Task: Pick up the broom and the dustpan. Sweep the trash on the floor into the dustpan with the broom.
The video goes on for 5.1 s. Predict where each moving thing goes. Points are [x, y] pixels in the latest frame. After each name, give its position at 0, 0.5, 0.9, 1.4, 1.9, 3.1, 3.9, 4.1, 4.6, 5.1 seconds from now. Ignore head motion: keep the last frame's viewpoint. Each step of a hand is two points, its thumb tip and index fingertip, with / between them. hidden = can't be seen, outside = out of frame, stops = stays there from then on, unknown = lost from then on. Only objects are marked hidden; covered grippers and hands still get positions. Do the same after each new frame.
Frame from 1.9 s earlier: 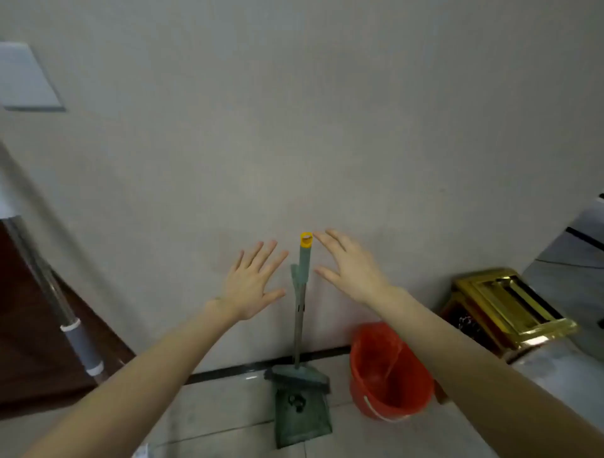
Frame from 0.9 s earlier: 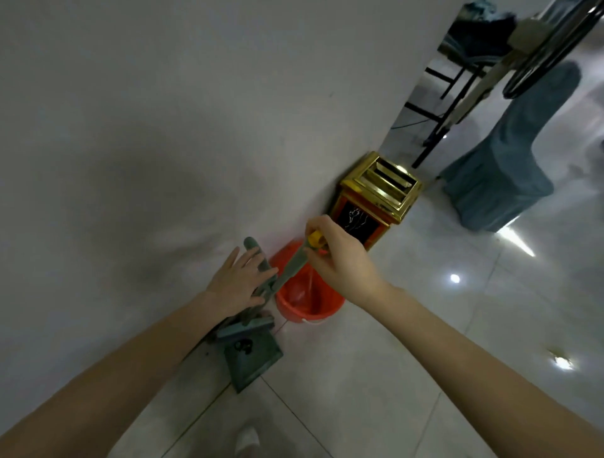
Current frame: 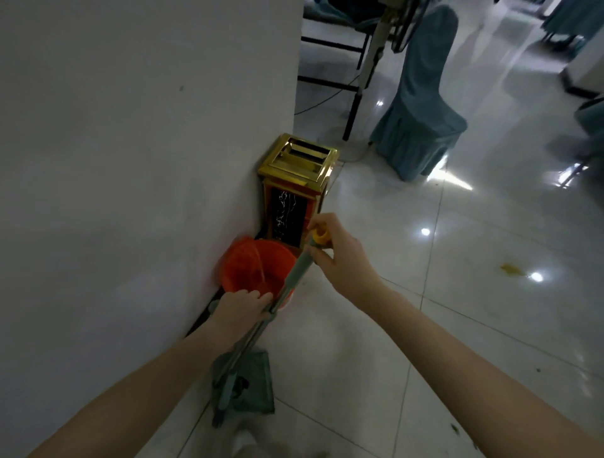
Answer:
green broom with yellow loop: [267, 316] [405, 345] [517, 363] [552, 385] [521, 386] [536, 414] [524, 433] outside outside outside
green long-handled dustpan: [243, 378] [332, 388] [407, 391] [432, 382] [416, 373] [413, 382] [399, 376] [406, 365] [452, 381] [487, 389]
left hand: [263, 325]/[258, 309] [376, 350]/[374, 331] [494, 344]/[502, 339] [548, 382]/[553, 370] [552, 400]/[548, 387] [556, 415]/[552, 404] [527, 417]/[533, 412] [484, 332]/[499, 330] [504, 358]/[513, 348] [504, 373]/[542, 370]
right hand: [309, 245]/[308, 227] [505, 283]/[517, 269] outside outside outside outside outside outside outside outside

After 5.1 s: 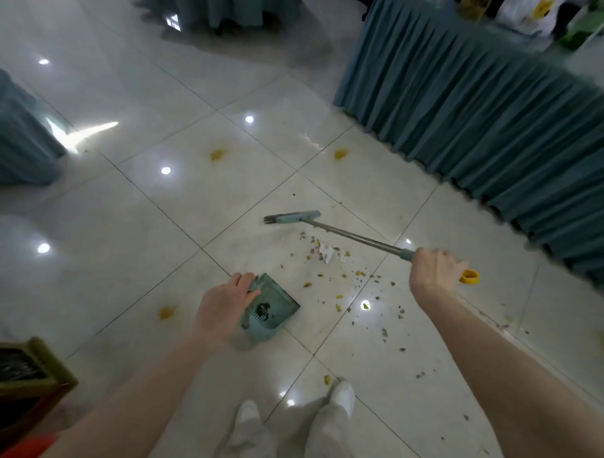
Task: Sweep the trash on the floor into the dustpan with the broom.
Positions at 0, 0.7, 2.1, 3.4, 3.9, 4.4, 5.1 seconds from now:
green broom with yellow loop: [359, 238] [340, 254] [314, 180] [334, 212] [351, 175] [350, 210] [335, 290]
green long-handled dustpan: [264, 308] [323, 278] [269, 206] [265, 201] [305, 175] [308, 178] [255, 229]
scattered shells and peel scraps: [344, 279] [344, 279] [325, 257] [332, 234] [338, 225] [338, 225] [315, 259]
left hand: [246, 311]/[250, 286] [297, 264]/[280, 264] [226, 189]/[222, 182] [238, 165]/[233, 159] [276, 148]/[271, 142] [281, 156]/[279, 147] [224, 184]/[223, 173]
right hand: [432, 270]/[423, 267] [358, 285]/[355, 285] [333, 200]/[334, 206] [353, 237]/[354, 256] [362, 195]/[359, 199] [359, 244]/[357, 242] [347, 330]/[345, 336]

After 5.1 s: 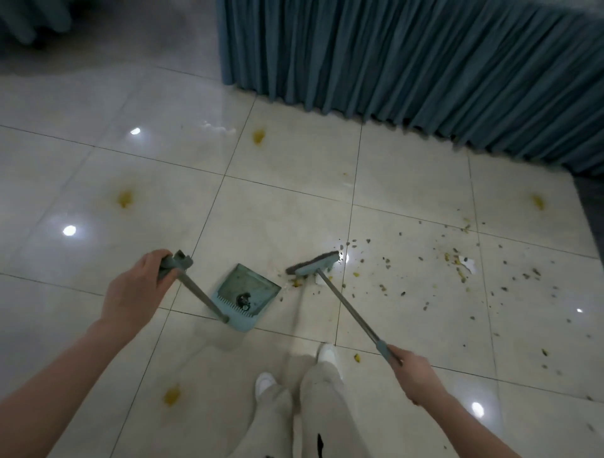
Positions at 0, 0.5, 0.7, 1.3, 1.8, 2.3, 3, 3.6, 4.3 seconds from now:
green broom with yellow loop: [349, 308] [297, 292] [313, 305] [455, 333] [417, 251] [397, 234] [432, 227] [384, 118] [380, 145]
green long-handled dustpan: [239, 300] [250, 350] [269, 365] [345, 358] [377, 295] [344, 233] [350, 202] [350, 133] [327, 91]
scattered shells and peel scraps: [307, 278] [319, 279] [319, 279] [395, 283] [346, 275] stops
left hand: [174, 272]/[164, 259] [172, 350]/[165, 332] [193, 375]/[182, 358] [286, 347]/[280, 330] [309, 269]/[306, 252] [298, 208]/[296, 194] [312, 163]/[311, 148] [320, 101]/[318, 91] [315, 70]/[313, 70]
right hand: [385, 347]/[383, 349] [341, 309]/[331, 307] [371, 329]/[354, 323] [519, 359]/[509, 356] [461, 276]/[453, 278] [426, 265]/[421, 271] [475, 255]/[467, 268] [407, 139]/[403, 149] [396, 163]/[395, 173]

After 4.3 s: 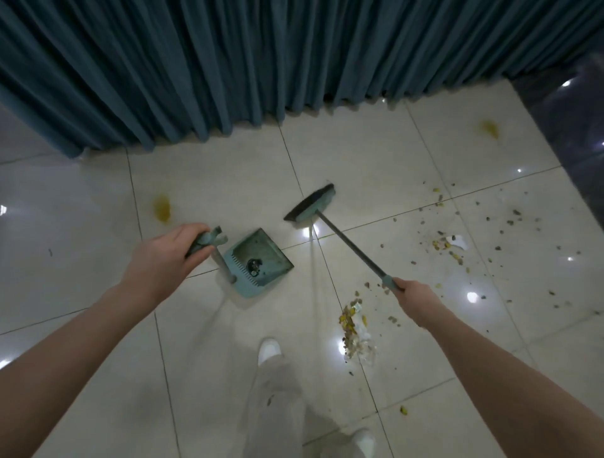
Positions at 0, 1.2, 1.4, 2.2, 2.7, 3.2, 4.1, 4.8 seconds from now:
green broom with yellow loop: [350, 245] [469, 171] [470, 169] [493, 251] [457, 111] [446, 69] [559, 228] outside
green long-handled dustpan: [251, 266] [414, 186] [429, 159] [408, 125] [406, 82] [447, 53] [543, 86] [572, 92]
white paper scrap: [457, 242] [457, 242] [457, 242] [511, 178] [470, 256] stops
scattered shells and peel scraps: [348, 326] [348, 326] [348, 326] [348, 326] [348, 326] [348, 326] [534, 194] [434, 277]
left hand: [212, 249]/[205, 234] [381, 137]/[384, 120] [402, 120]/[401, 106] [399, 69]/[404, 55] [394, 32]/[391, 20] [418, 13]/[424, 1] [541, 33]/[550, 25] [591, 36]/[602, 27]
right hand: [391, 280]/[391, 283] [494, 207]/[484, 210] [488, 205]/[477, 204] [532, 293]/[516, 311] [486, 141]/[477, 151] [474, 95]/[462, 98] [590, 262]/[570, 281] outside

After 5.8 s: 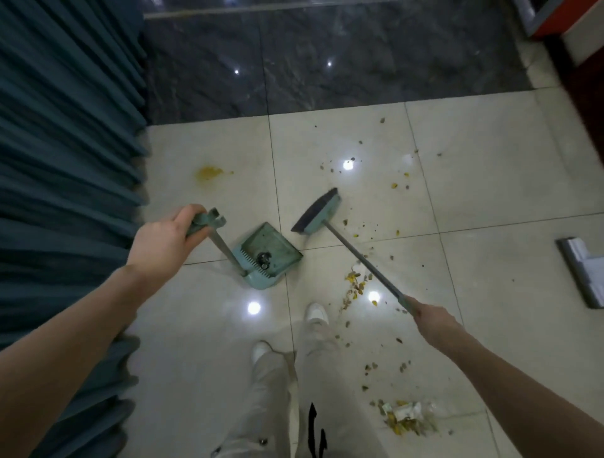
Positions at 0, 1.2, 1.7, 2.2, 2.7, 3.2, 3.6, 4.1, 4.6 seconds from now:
green broom with yellow loop: [359, 256] [322, 102] [369, 149] [397, 221] [382, 117] [411, 43] [403, 78] [382, 168] [414, 110]
green long-handled dustpan: [261, 258] [276, 157] [310, 124] [318, 132] [300, 101] [346, 22] [362, 23] [328, 47] [334, 42]
scattered shells and peel scraps: [354, 286] [354, 286] [354, 286] [367, 222] [359, 272] [359, 272] [359, 272] [359, 268] [363, 262]
left hand: [207, 226]/[199, 210] [231, 128]/[221, 117] [270, 96]/[267, 80] [286, 90]/[285, 75] [282, 44]/[283, 31] outside outside outside outside
right hand: [410, 303]/[405, 301] [349, 123]/[350, 134] [407, 189]/[401, 186] [432, 282]/[429, 274] [401, 157]/[402, 176] [422, 65]/[416, 80] [411, 111]/[406, 114] [383, 211]/[383, 218] [417, 147]/[415, 163]

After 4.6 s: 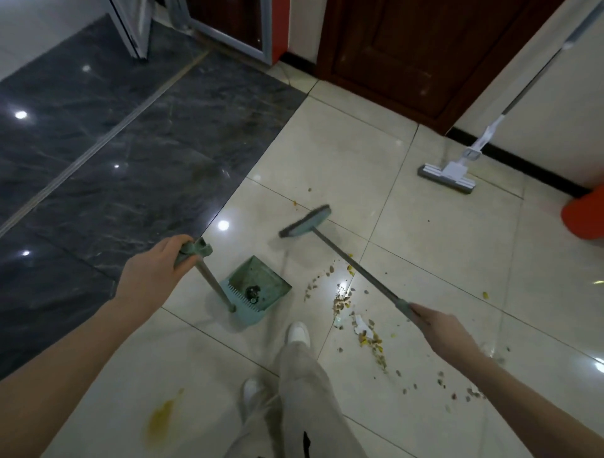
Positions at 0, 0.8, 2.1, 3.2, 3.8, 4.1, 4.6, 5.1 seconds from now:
green broom with yellow loop: [353, 263] [334, 207] [328, 316] [533, 450] [429, 282] [397, 264] [453, 354] [490, 291]
green long-handled dustpan: [248, 293] [258, 214] [243, 355] [411, 388] [380, 295] [352, 245] [359, 212] [416, 188]
white paper scrap: [362, 327] [362, 327] hidden [391, 362] [388, 355] stops
scattered shells and peel scraps: [361, 326] [361, 326] [354, 313] [408, 372] [397, 342] [397, 342] [408, 325] [445, 295]
left hand: [196, 256]/[186, 242] [221, 204]/[212, 192] [197, 315]/[195, 298] [360, 323]/[357, 305] [345, 236]/[347, 222] [324, 204]/[328, 191] [346, 164]/[348, 152] [403, 133]/[408, 123]
right hand: [409, 308]/[405, 307] [362, 236]/[361, 240] [374, 362]/[366, 353] outside [461, 329]/[452, 325] [424, 315]/[415, 306] [501, 417]/[488, 427] [535, 355]/[529, 357]

